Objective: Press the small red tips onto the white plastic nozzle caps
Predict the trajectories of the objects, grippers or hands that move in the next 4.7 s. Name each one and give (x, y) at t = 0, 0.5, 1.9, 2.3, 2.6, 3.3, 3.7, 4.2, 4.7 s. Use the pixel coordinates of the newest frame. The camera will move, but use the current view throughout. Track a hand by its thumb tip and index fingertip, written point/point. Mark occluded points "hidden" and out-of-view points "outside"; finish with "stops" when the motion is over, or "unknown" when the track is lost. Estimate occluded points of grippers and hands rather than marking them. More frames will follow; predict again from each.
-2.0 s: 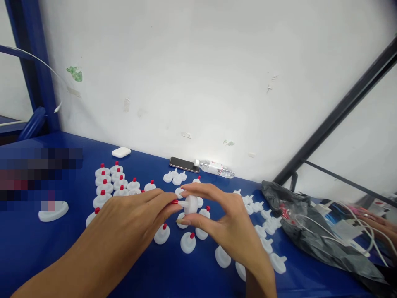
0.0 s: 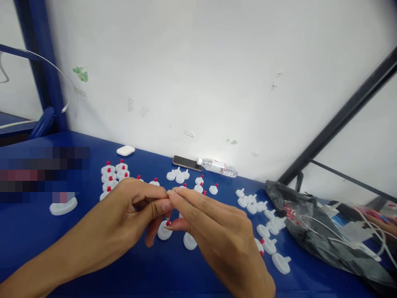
white plastic nozzle cap: (189, 203) (187, 198) (192, 198) (192, 203) (191, 199) (186, 202) (188, 201) (228, 185) (232, 200)
small red tip: hidden hidden hidden hidden hidden hidden (177, 192) (220, 179) (232, 194)
left hand: (178, 199)/(165, 232) (180, 196)/(171, 223) (184, 190)/(157, 228) (186, 195)/(163, 226) (175, 191)/(163, 223) (176, 190)/(166, 220) (173, 196)/(163, 220) (139, 201)/(150, 193) (118, 211)/(150, 202)
right hand: (179, 209)/(153, 199) (169, 209)/(174, 189) (188, 202)/(181, 212) (178, 208)/(180, 196) (177, 206)/(182, 191) (182, 202)/(171, 198) (172, 206)/(173, 195) (217, 180)/(219, 183) (232, 195)/(230, 197)

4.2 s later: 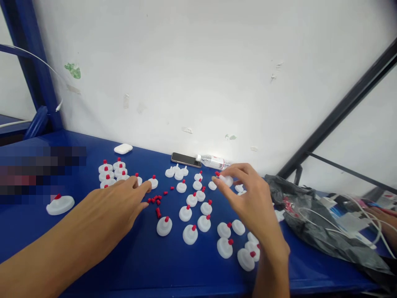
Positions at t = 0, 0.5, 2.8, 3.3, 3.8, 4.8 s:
white plastic nozzle cap: (226, 180) (231, 196) (227, 206) stops
small red tip: (218, 175) (230, 189) (232, 200) (232, 200) hidden hidden
white plastic nozzle cap: hidden hidden (252, 186) (237, 183) (219, 189) (209, 192)
left hand: (137, 199)/(148, 190) (116, 209)/(149, 200) unknown
right hand: (215, 176)/(217, 179) (230, 191)/(228, 193) (253, 182)/(255, 188) (235, 175)/(242, 184) (216, 183)/(222, 191) (207, 185)/(212, 193)

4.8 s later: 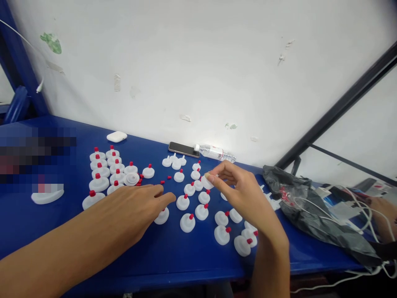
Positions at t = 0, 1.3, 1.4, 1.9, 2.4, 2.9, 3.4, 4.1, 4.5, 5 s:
white plastic nozzle cap: (207, 181) (201, 185) stops
left hand: (137, 206)/(166, 205) (141, 208)/(181, 199) (141, 208)/(181, 200) (159, 212)/(177, 194) (146, 211)/(170, 211) (150, 214)/(171, 216) (151, 217)/(171, 220) (153, 220)/(169, 224) (156, 224)/(168, 229) (158, 229)/(175, 228)
right hand: (205, 174)/(210, 183) (198, 178)/(203, 186) (197, 178)/(203, 186) (199, 178)/(203, 187) (194, 179)/(202, 188) (191, 179)/(201, 189) (195, 180)/(200, 189) stops

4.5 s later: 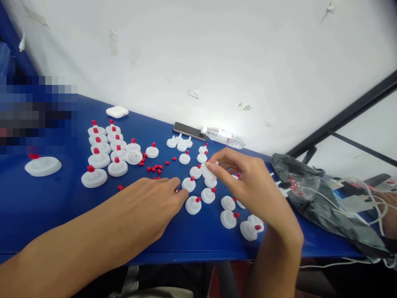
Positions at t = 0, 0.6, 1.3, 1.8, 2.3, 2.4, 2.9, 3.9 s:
white plastic nozzle cap: (209, 171) (208, 170) (208, 171) (208, 171) (218, 163) (221, 161) (231, 157) (202, 165)
left hand: (160, 204)/(172, 209) (162, 209)/(178, 208) (163, 211)/(181, 207) (162, 210)/(180, 206) (159, 198)/(185, 190) (157, 193)/(182, 185) (150, 182)/(167, 182) (190, 173)/(182, 168)
right hand: (205, 163)/(208, 172) (205, 163)/(209, 171) (204, 164)/(208, 173) (206, 164)/(209, 171) (213, 154)/(213, 162) (216, 151)/(215, 159) (224, 145)/(221, 153) (199, 174)/(186, 141)

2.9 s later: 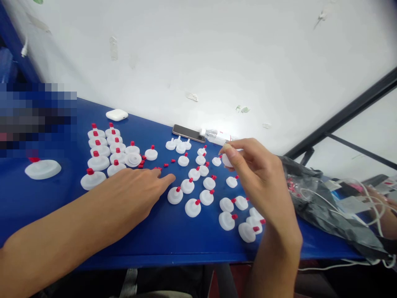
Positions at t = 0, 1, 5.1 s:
white plastic nozzle cap: (228, 159) (201, 167) (211, 162)
left hand: (149, 184)/(166, 184) (188, 175)/(181, 170) (157, 179)/(163, 167)
right hand: (221, 147)/(219, 156) (198, 176)/(184, 144) (199, 165)/(200, 157)

